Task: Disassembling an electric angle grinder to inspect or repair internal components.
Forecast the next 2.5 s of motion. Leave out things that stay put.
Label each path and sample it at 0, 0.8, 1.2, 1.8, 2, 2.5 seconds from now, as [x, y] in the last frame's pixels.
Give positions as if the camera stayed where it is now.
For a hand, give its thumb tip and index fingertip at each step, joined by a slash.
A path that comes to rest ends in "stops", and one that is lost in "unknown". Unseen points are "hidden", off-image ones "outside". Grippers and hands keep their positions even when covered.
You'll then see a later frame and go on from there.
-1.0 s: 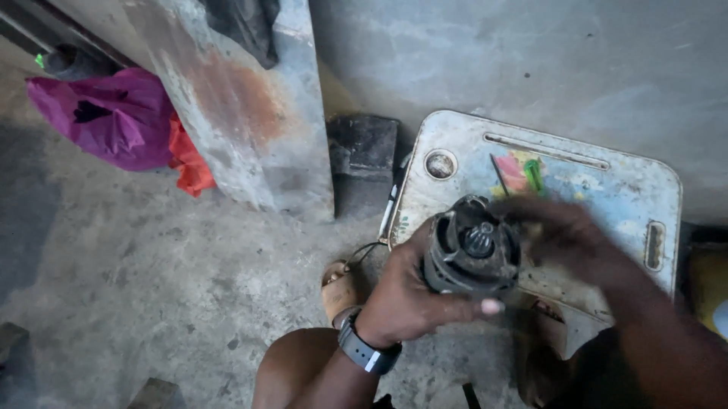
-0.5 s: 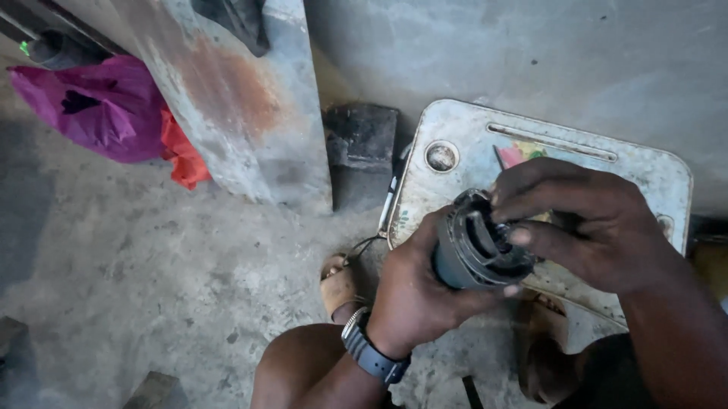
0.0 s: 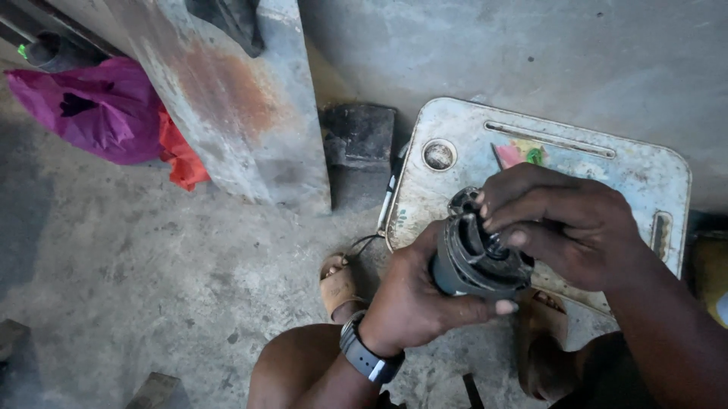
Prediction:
blue-gray angle grinder body: [478, 254] [464, 247] [474, 237] [491, 294] [465, 358] outside
left hand: [503, 305]/[480, 234] [471, 286]/[455, 210] [488, 287]/[468, 206] [430, 319]/[402, 281] [369, 336]/[419, 318] outside/[415, 397]
right hand: [506, 235]/[491, 224] [509, 234]/[518, 240] [526, 251]/[506, 194] [491, 354]/[541, 267] outside/[532, 361] outside

